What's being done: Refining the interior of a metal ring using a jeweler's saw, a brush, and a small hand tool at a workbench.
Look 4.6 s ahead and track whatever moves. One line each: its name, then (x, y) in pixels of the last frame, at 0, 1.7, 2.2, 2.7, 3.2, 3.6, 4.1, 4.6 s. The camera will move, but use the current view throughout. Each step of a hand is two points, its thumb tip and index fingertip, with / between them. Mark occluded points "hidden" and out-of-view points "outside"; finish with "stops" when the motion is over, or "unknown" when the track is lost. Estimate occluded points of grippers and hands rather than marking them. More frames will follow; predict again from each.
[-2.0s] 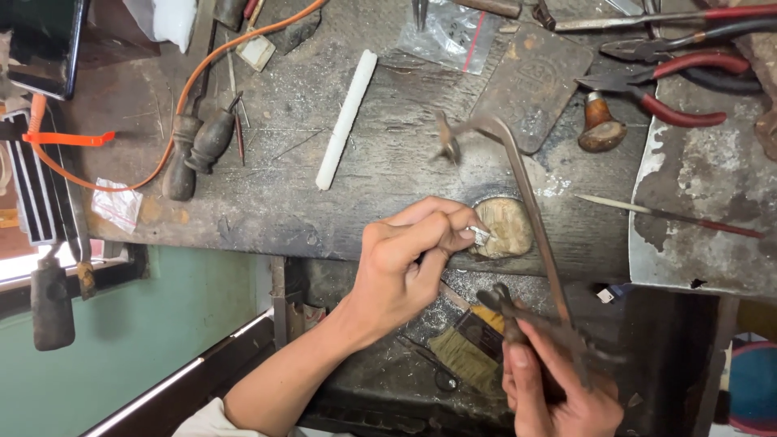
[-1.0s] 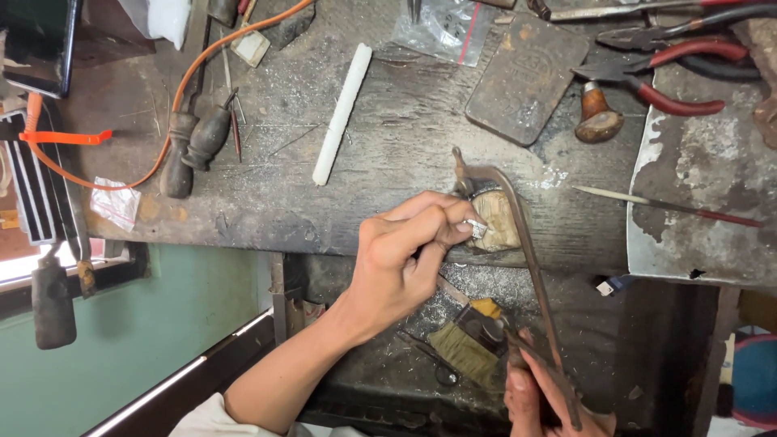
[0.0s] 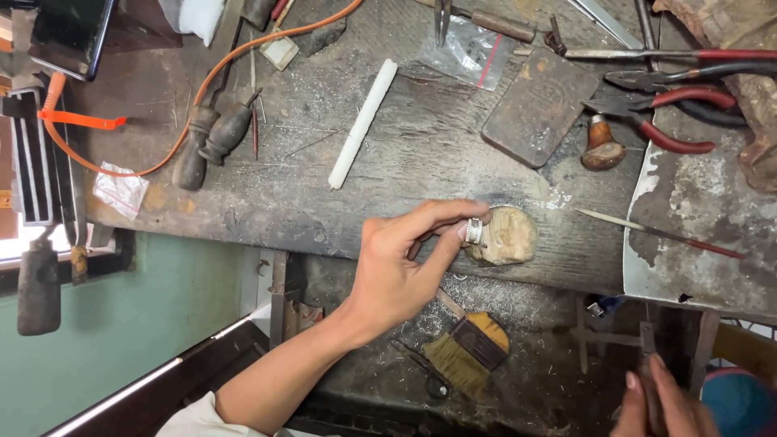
silver ring: (474, 231) (446, 330) (446, 310) (443, 299) (450, 307) (446, 312) (448, 314) (450, 316)
yellow-handled brush: (471, 350) (553, 339) (574, 354) (582, 340) (594, 348) stops
left hand: (463, 226)/(483, 207) (451, 347)/(451, 309) (434, 316)/(454, 299) (433, 294)/(460, 281) (438, 306)/(467, 291) (453, 327)/(459, 293) (456, 334)/(452, 271) (458, 343)/(454, 277)
right hand: (634, 380)/(653, 359) (544, 365)/(572, 343) (551, 356)/(695, 364) (557, 341)/(692, 337) (564, 346)/(710, 348) (563, 349)/(711, 349) (563, 351)/(705, 349) (558, 350)/(695, 343)

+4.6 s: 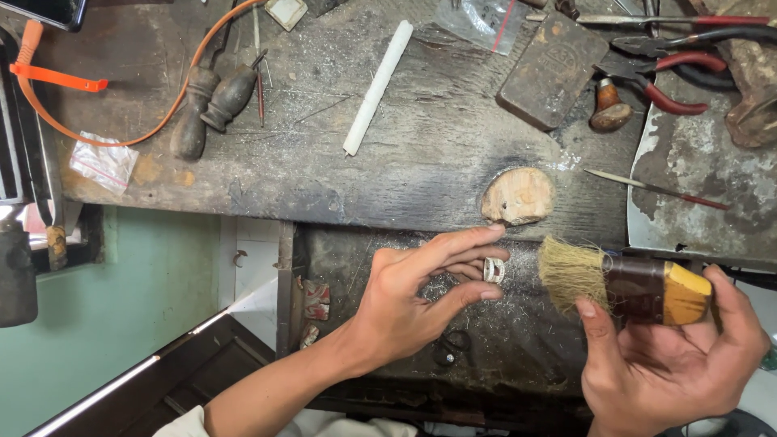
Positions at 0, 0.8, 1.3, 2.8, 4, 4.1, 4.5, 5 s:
silver ring: (493, 269) (489, 270) (483, 257) hidden (547, 143) stops
yellow-handled brush: (628, 286) (632, 322) (483, 325) (491, 318) stops
red-handled needle file: (657, 189) (657, 189) (657, 189) (657, 189) (602, 88) (596, 96) (586, 161) (597, 176)
left hand: (500, 295)/(497, 230) (495, 294)/(493, 250) (490, 276)/(491, 238) (477, 238)/(483, 197) (568, 166)/(553, 138) (565, 166)/(554, 136) (569, 157)/(569, 131) (568, 152)/(561, 136)
right hand: (585, 300)/(714, 278) (570, 326)/(717, 322) (492, 355)/(516, 288) (664, 227)/(679, 210) (603, 112)/(584, 76) (595, 116)/(580, 84) (621, 203)/(603, 163) (612, 210)/(601, 173)

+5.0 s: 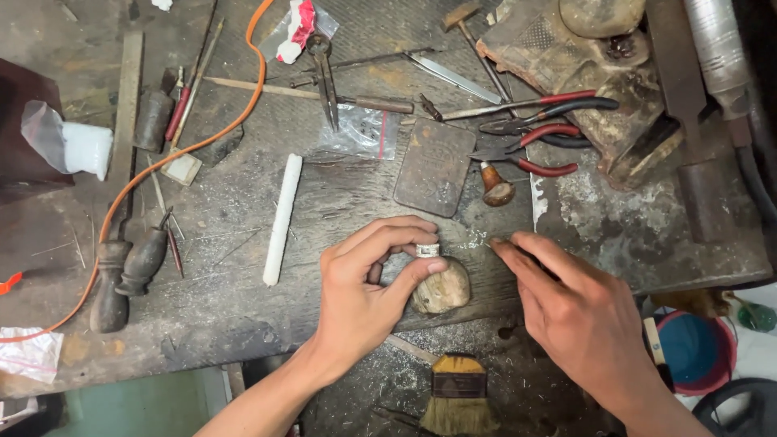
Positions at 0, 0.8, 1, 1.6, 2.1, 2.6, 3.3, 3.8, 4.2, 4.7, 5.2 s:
silver ring: (427, 250) (421, 247) (419, 246) (421, 246) (425, 245) (449, 260) (461, 271) stops
red-handled needle file: (500, 246) (493, 251) (492, 251) (491, 254) (488, 255) (496, 262) (476, 280) stops
left hand: (445, 259)/(435, 245) (440, 256)/(430, 240) (439, 254)/(430, 239) (439, 254)/(430, 238) (438, 257)/(431, 238) (460, 276)/(461, 256) (461, 283)/(468, 271) (462, 284)/(467, 270) stops
right hand: (520, 278)/(499, 247) (509, 277)/(491, 254) (503, 275)/(490, 255) (501, 275)/(487, 254) (501, 279)/(484, 256) (518, 275)/(503, 257) (509, 293)/(488, 279) (501, 293)/(482, 278) stops

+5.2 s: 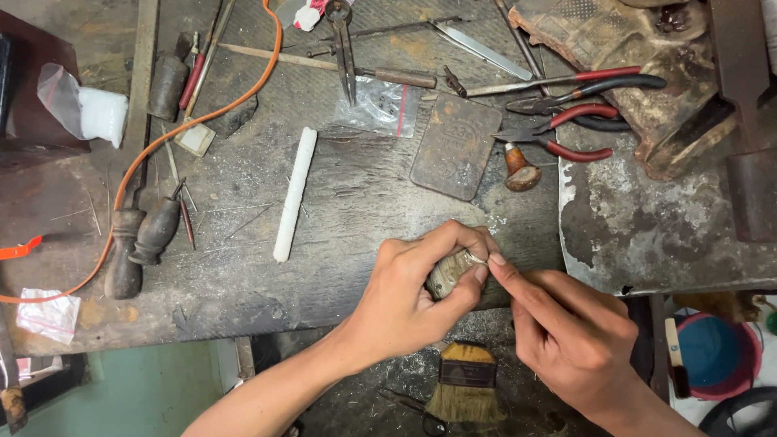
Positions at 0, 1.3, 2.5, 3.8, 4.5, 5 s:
silver ring: (476, 257) (476, 262) (473, 258) (475, 249) (475, 252) (411, 208)
red-handled needle file: (489, 265) (492, 269) (489, 264) (518, 261) (517, 249) (479, 175)
left hand: (476, 270)/(480, 257) (478, 271)/(478, 258) (474, 273)/(478, 260) (476, 258)/(479, 240) (479, 267)/(478, 249) (418, 222)/(414, 204)
right hand: (517, 282)/(498, 265) (522, 288)/(502, 270) (530, 304)/(492, 265) (496, 261)/(497, 247) (506, 252)/(511, 238) (504, 201)/(475, 172)

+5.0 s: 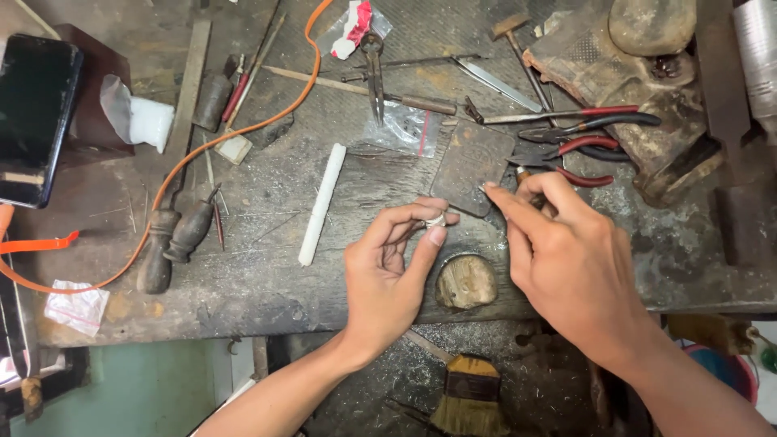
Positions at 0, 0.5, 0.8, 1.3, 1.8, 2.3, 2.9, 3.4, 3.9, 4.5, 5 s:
silver ring: (435, 220) (436, 223) (437, 223) (438, 221) (440, 222) (492, 261) stops
red-handled needle file: (494, 194) (496, 199) (521, 251) (513, 257) (507, 257) (525, 271) (510, 276) stops
left hand: (440, 233)/(437, 216) (441, 235)/(438, 217) (441, 234)/(440, 215) (441, 231)/(443, 210) (443, 232)/(445, 211) (494, 274)/(503, 253) (494, 278)/(497, 264) stops
right hand: (517, 218)/(491, 191) (521, 233)/(493, 200) (546, 283)/(521, 248) (531, 287)/(513, 258) (523, 281)/(510, 256) (542, 287)/(536, 267) (532, 294)/(520, 273) (526, 302)/(515, 278) (529, 299)/(514, 276) (532, 295)/(513, 274) (529, 293)/(512, 273)

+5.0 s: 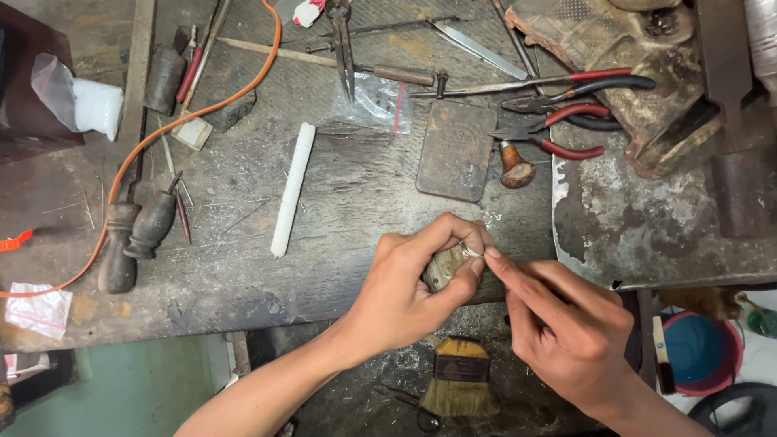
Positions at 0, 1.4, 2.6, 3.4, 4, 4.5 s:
silver ring: (471, 250) (472, 252) (465, 262) (411, 331) (416, 333) (428, 325)
left hand: (474, 263)/(476, 251) (478, 265)/(482, 252) (469, 275)/(471, 259) outside outside outside
right hand: (514, 275)/(495, 256) (518, 277)/(495, 257) (508, 292)/(496, 268) (420, 329)/(421, 323) (427, 328)/(426, 324) (439, 320)/(438, 317)

